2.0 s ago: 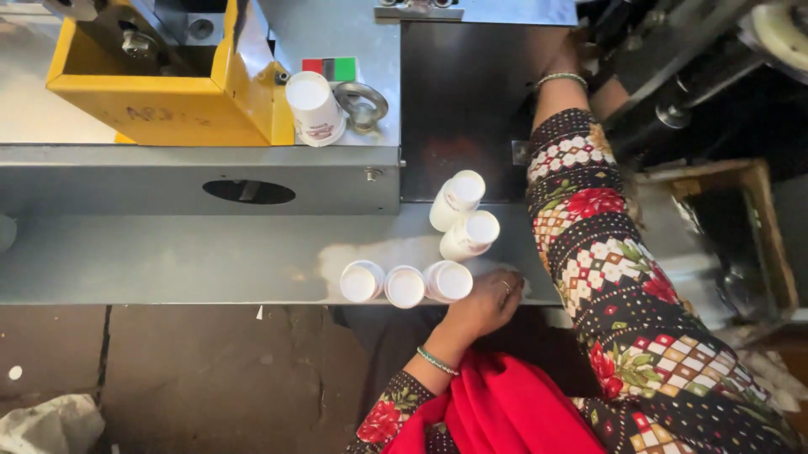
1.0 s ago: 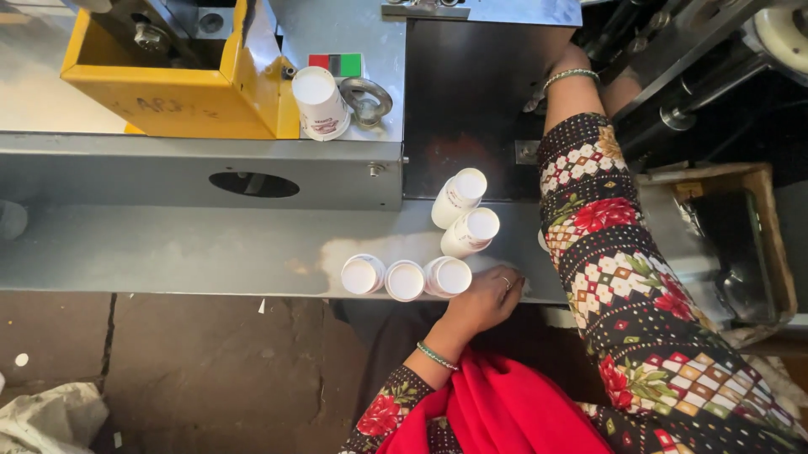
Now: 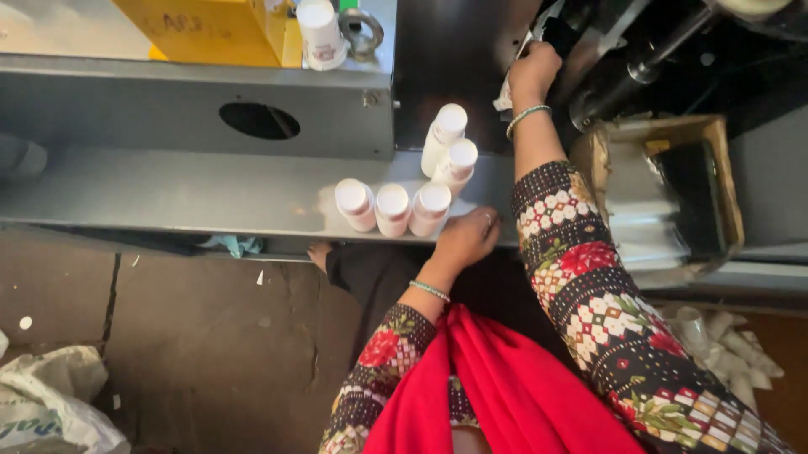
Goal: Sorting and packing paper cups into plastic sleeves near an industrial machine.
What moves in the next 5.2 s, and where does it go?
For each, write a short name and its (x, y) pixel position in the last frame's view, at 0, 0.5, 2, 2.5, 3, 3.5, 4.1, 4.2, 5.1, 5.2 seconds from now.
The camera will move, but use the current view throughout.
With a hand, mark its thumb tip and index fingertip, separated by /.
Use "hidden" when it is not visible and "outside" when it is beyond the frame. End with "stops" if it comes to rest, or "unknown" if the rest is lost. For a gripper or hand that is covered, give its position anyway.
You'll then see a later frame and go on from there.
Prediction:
long printed paper scrap: (515, 78) (556, 187) outside outside outside outside hidden hidden hidden hidden
small white paper scrap: hidden (501, 164) hidden hidden hidden (305, 314) outside outside hidden hidden
left hand: (498, 223)/(491, 222) (484, 232)/(488, 239) (266, 433)/(267, 427) outside outside outside outside outside (359, 293)/(362, 287) (365, 296)/(370, 291)
right hand: (528, 54)/(524, 49) (544, 201)/(540, 194) unknown

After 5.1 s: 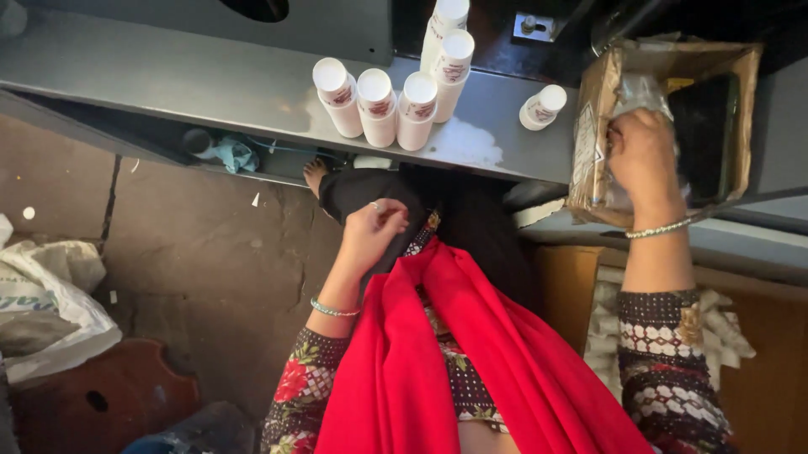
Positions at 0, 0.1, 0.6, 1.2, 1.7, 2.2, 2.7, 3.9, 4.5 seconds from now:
stack of white paper cups: (451, 73) (451, 73) (451, 73) (460, 88) (449, 139) (449, 139) (449, 139) (468, 268) (491, 254)
clear plastic sleeve: (638, 101) (636, 100) (513, 193) (454, 236) (449, 242) (443, 247) (462, 254) (469, 265) (492, 252)
left hand: (400, 214)/(403, 209) (407, 218)/(411, 214) (455, 188)/(464, 186) (445, 210)/(438, 218) (446, 225)/(446, 222) (436, 205)/(444, 199) (464, 248)/(453, 246) (449, 183)/(451, 175) (500, 253)/(491, 228)
right hand: (615, 134)/(619, 127) (618, 130)/(621, 128) (557, 197)/(544, 197) (475, 88)/(485, 75) (483, 149)/(495, 130) (478, 218)/(472, 225) (452, 207)/(457, 210) (458, 209)/(458, 204) (516, 262)/(533, 249)

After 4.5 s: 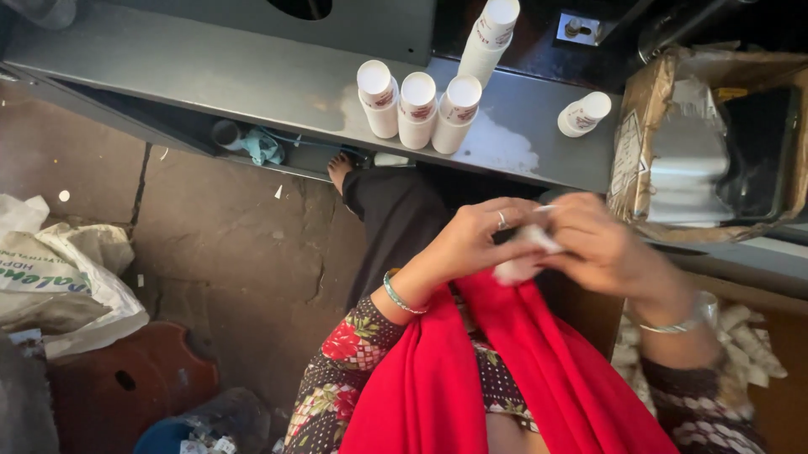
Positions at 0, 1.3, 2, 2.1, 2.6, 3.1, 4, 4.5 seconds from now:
stack of white paper cups: (489, 40) (489, 40) (489, 40) (486, 45) (507, 129) (498, 129) (498, 129) (504, 146)
clear plastic sleeve: hidden (566, 217) (479, 245) (474, 248) (479, 239) (497, 237) (512, 233) (517, 161)
left hand: (534, 253)/(524, 228) (487, 185)/(498, 191) (468, 204)/(458, 218) (470, 213)/(459, 222) (467, 210)/(461, 214) (470, 214)/(480, 199) (491, 217)/(485, 218) (472, 154)/(475, 155)
right hand: (549, 263)/(568, 251) (600, 205)/(593, 205) (531, 70)/(534, 68) (510, 62)/(521, 30) (478, 156)/(500, 126) (491, 207)/(489, 186) (505, 187)/(506, 192) (508, 119)/(510, 119)

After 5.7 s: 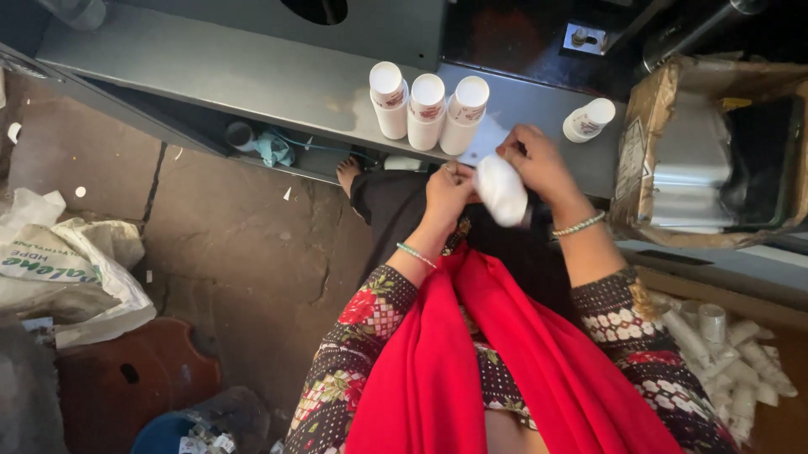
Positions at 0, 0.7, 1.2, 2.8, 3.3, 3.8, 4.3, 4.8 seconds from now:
stack of white paper cups: (500, 190) (499, 249) (488, 241) hidden hidden hidden hidden hidden
stack of white paper cups: (463, 115) (463, 115) (463, 115) (493, 106) (488, 93) stops
long stack of white paper cups: hidden hidden hidden hidden hidden hidden (497, 194) (564, 161)
clear plastic sleeve: (500, 190) (503, 238) (490, 237) hidden hidden hidden hidden hidden
left hand: (475, 178)/(474, 175) (516, 212)/(517, 185) (490, 188)/(502, 174) (513, 160)/(507, 159) (434, 221)/(440, 220) (429, 192)/(437, 196) (434, 171)/(423, 155) (448, 188)/(473, 190)
right hand: (503, 151)/(508, 145) (533, 160)/(544, 153) (500, 289)/(506, 246) outside unknown

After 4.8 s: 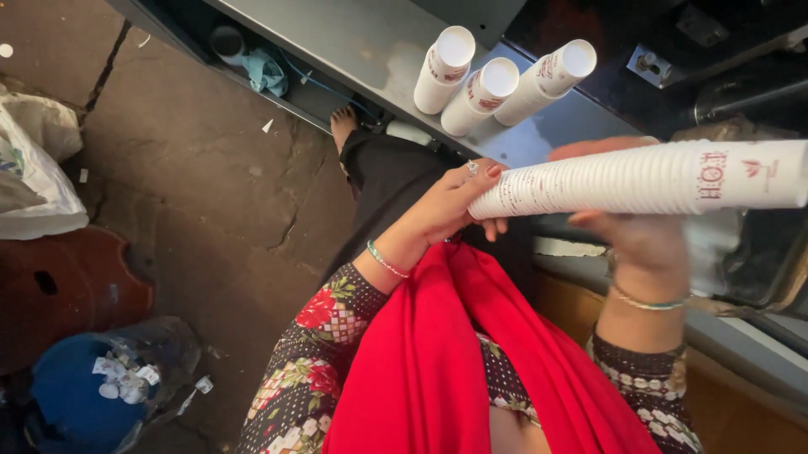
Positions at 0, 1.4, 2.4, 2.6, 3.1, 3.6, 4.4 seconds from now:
long stack of white paper cups: (638, 179) (659, 201) (540, 107) (538, 104) (528, 95) (518, 110) (526, 123)
tall stack of white paper cups: hidden hidden hidden hidden hidden (767, 146) (572, 24)
left hand: (493, 172)/(513, 181) (523, 226)/(528, 177) (467, 144)/(461, 142) (477, 137)/(471, 144) (484, 129)/(481, 156) (505, 149)/(488, 153) (457, 134)/(453, 133)
right hand: (579, 215)/(580, 166) (564, 215)/(565, 172) (516, 133)/(552, 81) (512, 132)/(548, 79) (498, 123)/(526, 81) (691, 151)/(765, 119) (495, 149)/(520, 119)

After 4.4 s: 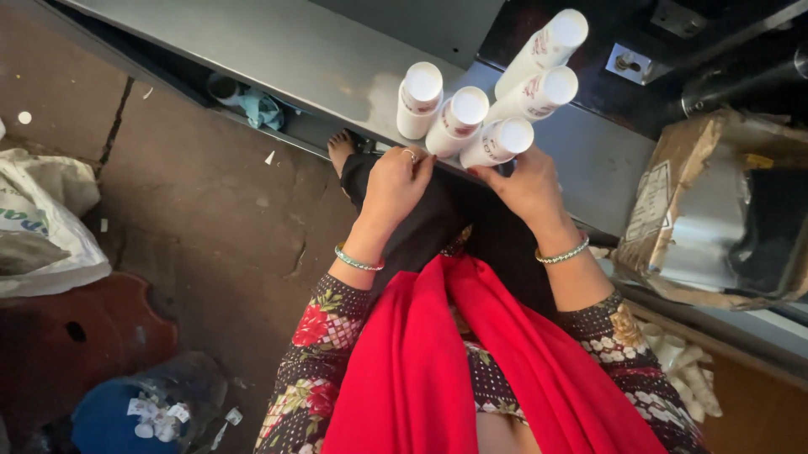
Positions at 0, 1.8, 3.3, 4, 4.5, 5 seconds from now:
long stack of white paper cups: (496, 144) (484, 126) (488, 116) (479, 109) stops
short stack of white paper cups: hidden hidden (456, 116) (553, 120) (570, 113) (570, 113)
clear plastic sleeve: hidden hidden hidden hidden (708, 166) (671, 187)
left hand: (433, 159)/(429, 158) (454, 200)/(459, 204) (470, 145)/(467, 161) (475, 167)/(467, 186) (472, 177)/(463, 197) (500, 184)/(500, 193)
right hand: (472, 170)/(493, 137) (693, 168)/(712, 97) (467, 135)/(496, 95) (548, 131)/(581, 117) (675, 169)/(677, 165) (717, 190)/(715, 188)

